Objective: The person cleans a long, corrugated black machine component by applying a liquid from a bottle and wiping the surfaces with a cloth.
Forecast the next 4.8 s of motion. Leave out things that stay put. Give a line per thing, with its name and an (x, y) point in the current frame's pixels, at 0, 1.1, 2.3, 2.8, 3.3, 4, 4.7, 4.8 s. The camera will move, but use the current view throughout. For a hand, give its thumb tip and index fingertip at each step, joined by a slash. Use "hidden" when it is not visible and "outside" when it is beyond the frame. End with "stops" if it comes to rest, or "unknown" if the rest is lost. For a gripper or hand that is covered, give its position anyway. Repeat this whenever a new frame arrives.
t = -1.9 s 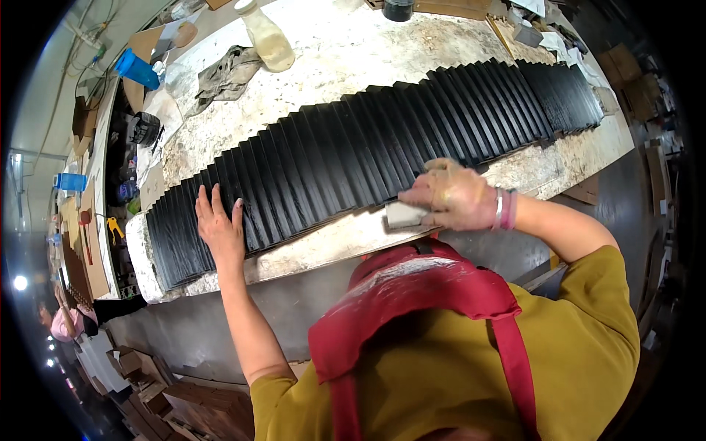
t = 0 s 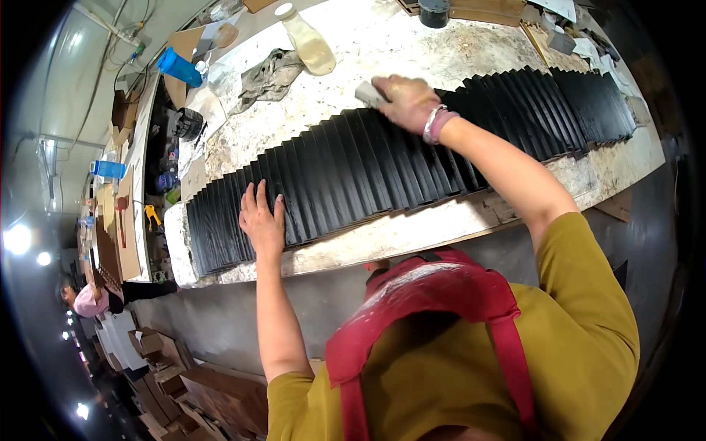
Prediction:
small grey sanding block: (371, 96) (335, 119) (341, 112) (311, 188) (341, 242) (295, 144) (317, 207) (301, 143)
left hand: (278, 199)/(261, 184) (258, 210)/(238, 196) (259, 208)/(240, 195) (262, 210)/(233, 197) (224, 225)/(202, 212) (238, 251)/(214, 228) (250, 263)/(223, 232) (253, 261)/(224, 232)
right hand: (375, 114)/(374, 101) (344, 132)/(345, 120) (338, 128)/(346, 122) (332, 196)/(319, 179) (360, 234)/(340, 215) (309, 159)/(298, 140) (333, 212)/(320, 189) (313, 158)/(312, 134)

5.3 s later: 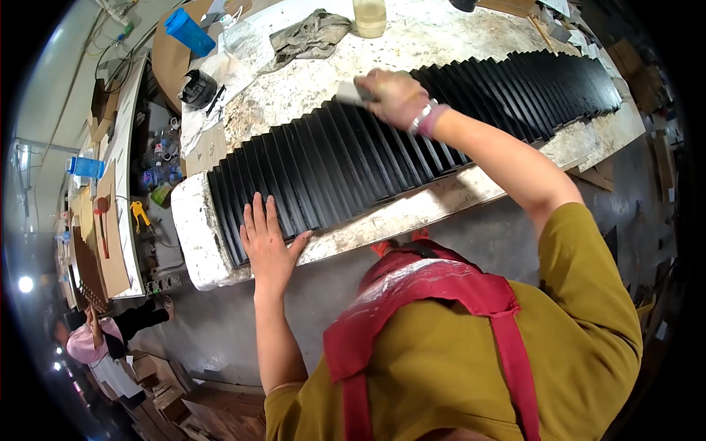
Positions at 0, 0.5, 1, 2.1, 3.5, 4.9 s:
small grey sanding block: (352, 94) (382, 186) (322, 151) (298, 185) (305, 149) (275, 247)
left hand: (305, 233)/(266, 201) (295, 235)/(262, 201) (288, 260)/(273, 239) (333, 241)/(335, 228) (334, 249)/(338, 232) (300, 256)/(304, 244)
right hand: (365, 111)/(355, 92) (409, 190)/(389, 166) (338, 146)/(325, 128) (319, 182)/(318, 169) (331, 159)/(316, 140) (297, 242)/(276, 227)

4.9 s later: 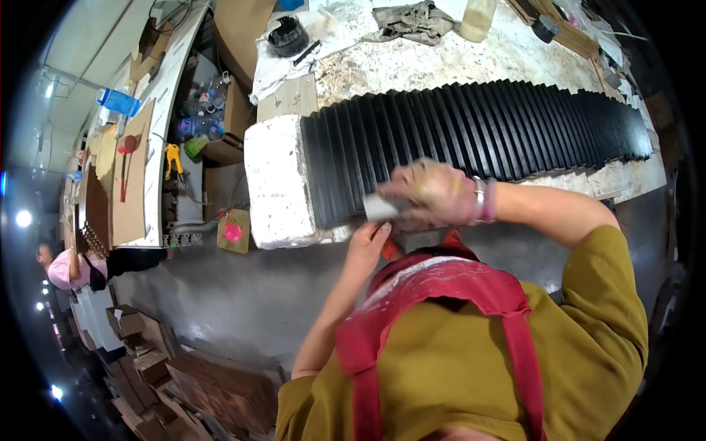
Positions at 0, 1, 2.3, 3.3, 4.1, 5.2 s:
small grey sanding block: (381, 206) (328, 136) (336, 140) (315, 191) (314, 100) (327, 222)
left hand: (386, 225)/(388, 215) (350, 233)/(356, 222) (353, 241)/(354, 224) (342, 235)/(329, 226) (345, 243)/(333, 234) (348, 228)/(337, 219)
right hand: (406, 206)/(387, 185) (348, 147)/(344, 135) (354, 162)/(346, 142) (331, 178)/(310, 177) (330, 103)/(311, 86) (336, 198)/(311, 206)

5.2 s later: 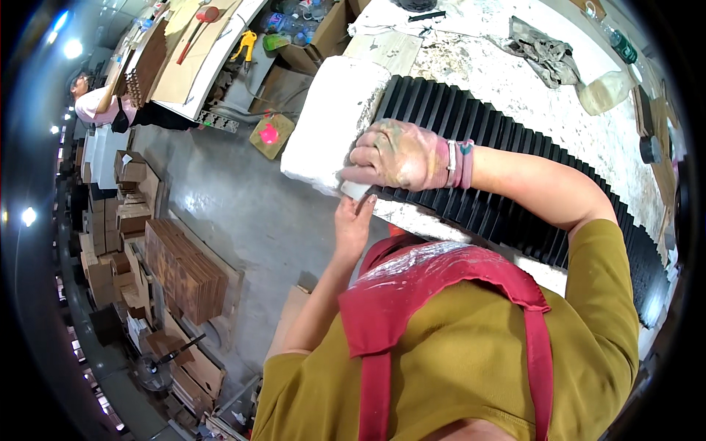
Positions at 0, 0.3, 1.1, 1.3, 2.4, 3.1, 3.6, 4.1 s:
small grey sanding block: (356, 186) (382, 98) (376, 181) (453, 90) (475, 49) (457, 32) stops
dirty grey cloth: (542, 53) (542, 53) (542, 53) (542, 53) (542, 53) (543, 53) (462, 171) (374, 172)
left hand: (372, 199)/(368, 184) (374, 194)/(364, 201) (369, 200)/(372, 199) (362, 199)/(364, 191) (369, 215)/(367, 200) (356, 228)/(353, 214) (367, 192)/(367, 180) (384, 204)/(373, 179)
right hand: (377, 171)/(349, 164) (400, 87)/(379, 80) (395, 172)/(400, 162) (442, 109)/(444, 106) (477, 58)/(483, 50) (558, 64)/(559, 64) (479, 176)/(469, 156) (393, 149)/(387, 148)

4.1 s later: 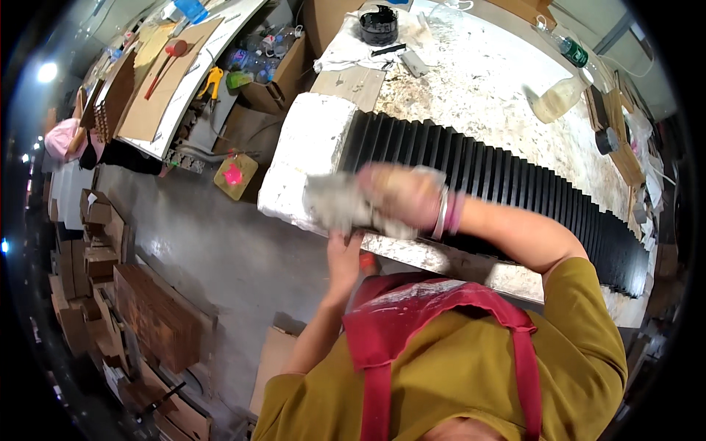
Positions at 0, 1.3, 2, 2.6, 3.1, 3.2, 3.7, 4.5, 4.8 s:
dirty grey cloth: (353, 202) (439, 208) (500, 182) (504, 171) (538, 168) (560, 168) (569, 201) (578, 211) (616, 194)
left hand: (359, 234)/(345, 211) (364, 254)/(331, 235) (442, 202)/(452, 181) (485, 147)/(494, 137) (520, 159)/(527, 148) (540, 185)/(548, 172) (547, 215)/(555, 204) (562, 195)/(570, 181) (612, 186)/(606, 173)
right hand: (367, 179)/(361, 179) (452, 206)/(429, 196) (425, 258)/(440, 213) (416, 255)/(425, 213) (506, 225)/(536, 213) (506, 227)/(534, 217) (537, 238)/(564, 237) (567, 252)/(590, 244) (582, 265)/(603, 246)

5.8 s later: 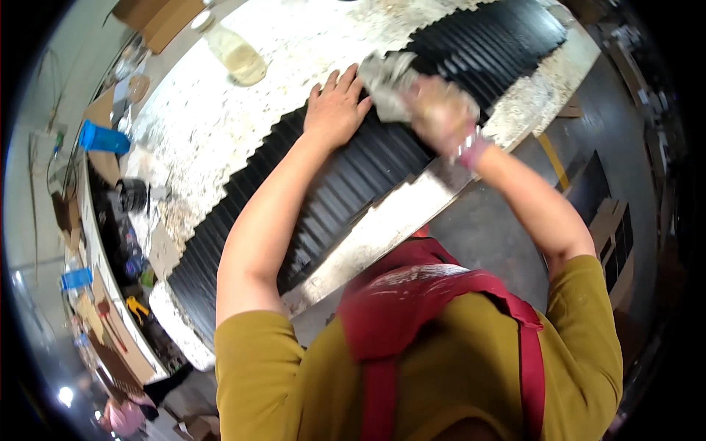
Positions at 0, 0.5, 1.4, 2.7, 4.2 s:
dirty grey cloth: (395, 86) (457, 119) (388, 27) outside (514, 34)
left hand: (371, 101)/(364, 71) (451, 117)/(447, 65) (381, 21)/(378, 12) (445, 5)/outside (510, 41)/(508, 23)
right hand: (427, 112)/(415, 99) (490, 111)/(464, 96) (446, 102)/(459, 70) (477, 72)/(489, 47) (511, 56)/(508, 36)

